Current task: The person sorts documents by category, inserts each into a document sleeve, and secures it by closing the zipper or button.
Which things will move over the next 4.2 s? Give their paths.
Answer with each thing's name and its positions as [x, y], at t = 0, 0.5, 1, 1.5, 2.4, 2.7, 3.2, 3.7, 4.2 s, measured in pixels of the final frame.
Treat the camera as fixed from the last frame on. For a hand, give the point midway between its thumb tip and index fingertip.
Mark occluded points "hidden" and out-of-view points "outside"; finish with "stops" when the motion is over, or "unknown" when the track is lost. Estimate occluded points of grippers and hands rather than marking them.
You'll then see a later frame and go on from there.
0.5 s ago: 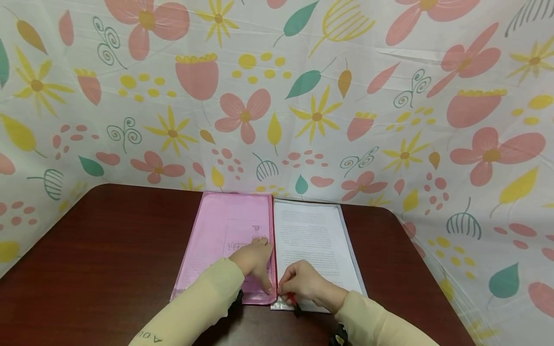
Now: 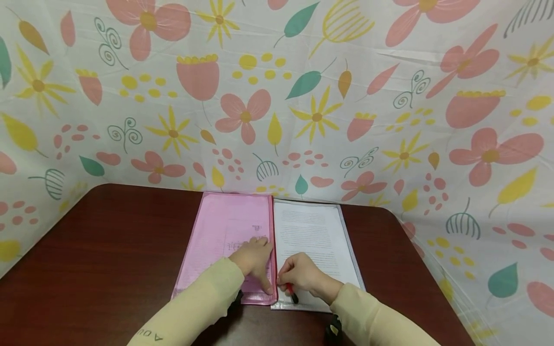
red zipper pull with black tip: [290, 289] [288, 286] [286, 281] [285, 274] [283, 264] [283, 261] [282, 257] [282, 253] [281, 249]
right hand: [286, 282] [287, 277] [286, 268] [286, 262] [285, 253] [285, 250] [285, 246] [285, 243] [285, 239]

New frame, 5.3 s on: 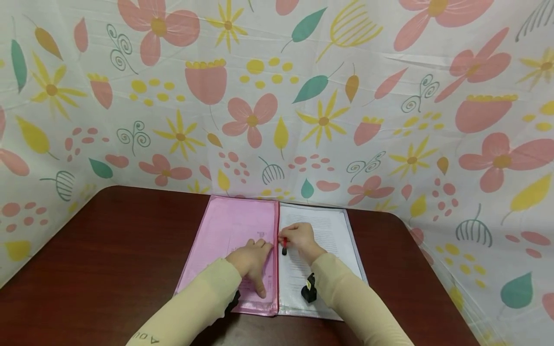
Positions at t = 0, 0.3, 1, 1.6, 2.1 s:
red zipper pull with black tip: [285, 243] [284, 239] [284, 230] [282, 220] [282, 209]
right hand: [289, 233] [289, 230] [289, 221] [289, 210] [290, 199]

